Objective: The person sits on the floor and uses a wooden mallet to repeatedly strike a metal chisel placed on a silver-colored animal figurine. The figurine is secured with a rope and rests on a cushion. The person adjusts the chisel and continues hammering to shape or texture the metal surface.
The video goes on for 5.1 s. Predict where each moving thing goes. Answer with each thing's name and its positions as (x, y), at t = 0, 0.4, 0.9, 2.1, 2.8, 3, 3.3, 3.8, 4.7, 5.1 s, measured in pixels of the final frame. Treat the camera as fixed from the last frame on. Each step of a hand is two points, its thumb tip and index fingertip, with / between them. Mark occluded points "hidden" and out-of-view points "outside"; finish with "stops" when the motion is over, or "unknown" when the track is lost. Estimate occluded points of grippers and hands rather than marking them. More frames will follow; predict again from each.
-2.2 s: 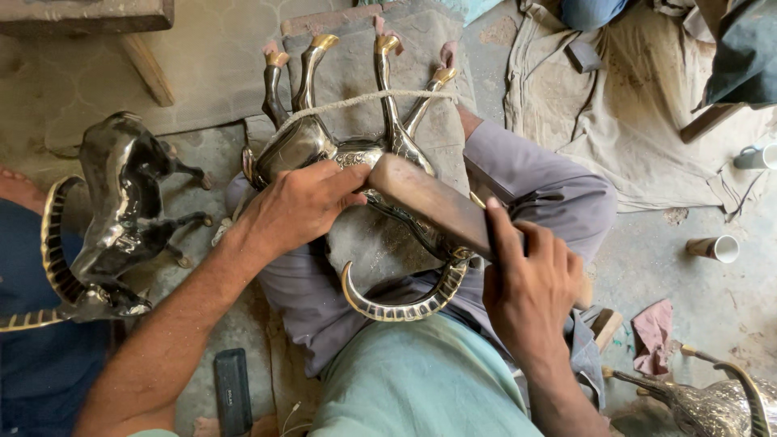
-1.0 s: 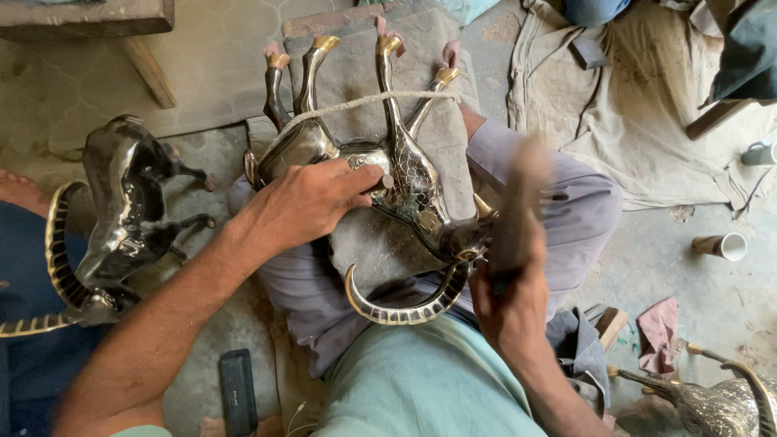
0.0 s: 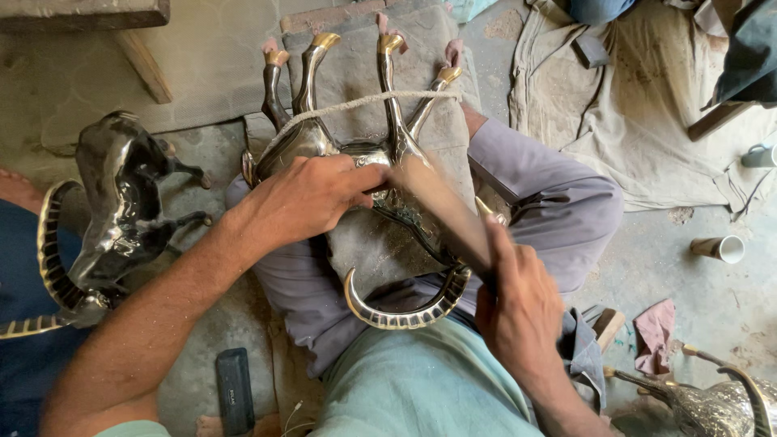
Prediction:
wooden mallet: (464, 237) (526, 214) (529, 217) (496, 209) (529, 214) (520, 219) (542, 228) (533, 219) (530, 266) (526, 275)
small metal chisel: (381, 185) (385, 178) (372, 162) (393, 175) (395, 175) (398, 176) (391, 182) (258, 243) (342, 294) (349, 278)
silver long-horned animal figurine: (373, 170) (373, 170) (373, 170) (373, 170) (373, 170) (373, 170) (373, 170) (354, 185) (347, 215) (371, 189)
knotted white rope: (354, 101) (354, 101) (354, 101) (354, 101) (354, 101) (354, 101) (354, 101) (354, 101) (275, 171) (301, 137)
left hand: (370, 205)/(385, 174) (372, 201)/(379, 169) (376, 186)/(370, 151) (384, 195)/(388, 165) (381, 197)/(392, 164) (384, 199)/(391, 168) (380, 200)/(388, 167) (291, 250)/(276, 237) (354, 308)/(357, 272) (360, 300)/(373, 270)
right hand: (498, 274)/(500, 218) (512, 265)/(528, 208) (518, 270)/(545, 214) (521, 249)/(533, 190) (501, 257)/(552, 207) (522, 262)/(522, 209) (515, 262)/(531, 200) (503, 255)/(510, 210) (505, 300)/(498, 264) (513, 301)/(499, 276)

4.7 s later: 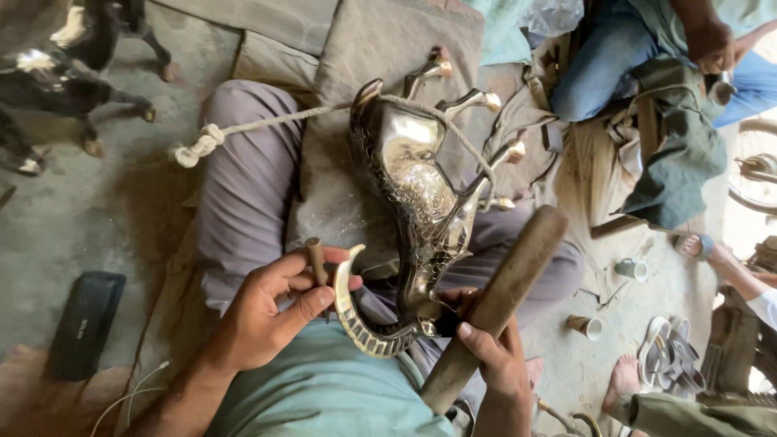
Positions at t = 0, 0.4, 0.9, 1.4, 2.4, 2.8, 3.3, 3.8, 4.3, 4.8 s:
wooden mallet: (494, 308) (487, 315) (485, 323) (488, 290) (566, 178) (543, 180) (586, 170) (552, 184) (563, 191) (557, 191)
small metal chisel: (319, 272) (356, 262) (351, 259) (308, 200) (405, 167) (406, 165) (408, 163) hidden hidden hidden
silver long-horned animal figurine: (420, 200) (444, 195) (449, 203) (437, 187) (444, 203) stops
knotted white rope: (340, 107) (386, 93) (401, 100) (379, 90) (372, 100) stops
left hand: (329, 293)/(344, 254) (365, 291)/(384, 262) (350, 287)/(367, 266) (315, 224)/(322, 200) (427, 178)/(415, 156) (420, 176)/(417, 147) (416, 178)/(416, 146) stops
right hand: (467, 332)/(460, 295) (475, 335)/(455, 306) (475, 330)/(453, 314) (464, 307)/(449, 294) (598, 184)/(614, 157) (608, 195)/(600, 157) (596, 173)/(603, 140) (594, 181)/(592, 156) (587, 166)/(590, 154) (593, 189)/(599, 170)

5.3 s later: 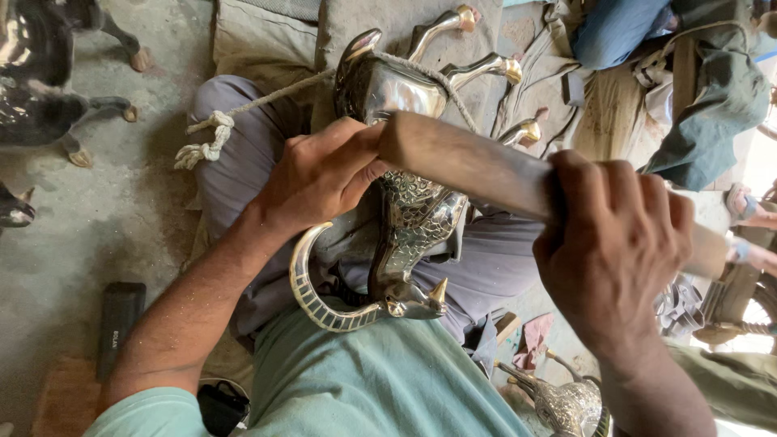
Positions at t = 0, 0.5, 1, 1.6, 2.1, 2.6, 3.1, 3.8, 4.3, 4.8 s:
wooden mallet: (534, 189) (613, 159) (545, 195) (637, 177) (564, 186) (577, 162) (545, 154) (492, 119) (460, 131) (404, 116)
small metal chisel: hidden (443, 134) (439, 143) (426, 148) (441, 153) (394, 161) hidden hidden hidden (360, 179)
left hand: (397, 165)/(391, 135) (429, 149)/(440, 119) (426, 160)/(443, 126) (423, 162)/(438, 130) (421, 160)/(437, 141) (400, 165)/(392, 142) (401, 164)/(396, 146) (389, 169)/(370, 161) (375, 170)/(360, 163) (386, 178)/(363, 180)
right hand: (571, 181)/(573, 171) (550, 207)/(594, 173) (549, 203)/(569, 185) (558, 211)/(612, 186) (581, 190)/(589, 161) (608, 147)/(605, 137) (573, 105)/(569, 110) (544, 86)/(542, 75) (496, 102)/(493, 99) (491, 145)/(467, 108)

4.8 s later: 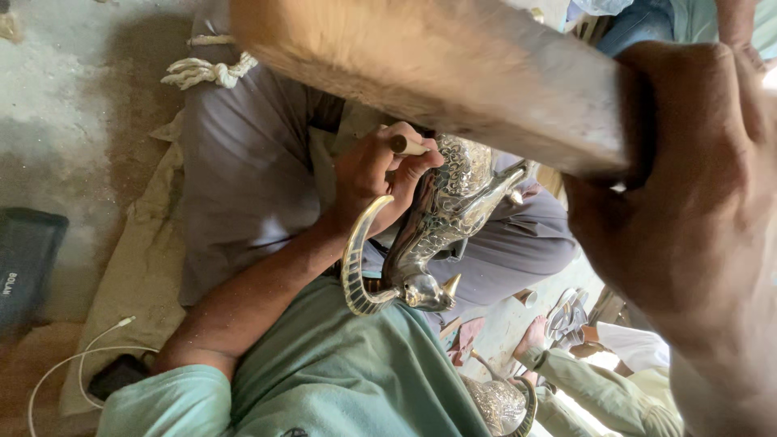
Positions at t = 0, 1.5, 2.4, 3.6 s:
wooden mallet: (534, 97) (523, 139) (480, 147) (514, 155)
left hand: (437, 154)/(415, 148) (418, 163)/(413, 148) (410, 162)/(403, 152) (404, 151)/(409, 146)
right hand: (609, 154)/(633, 112) (563, 116)/(587, 127) (567, 120)/(570, 117) (598, 145)/(607, 124)

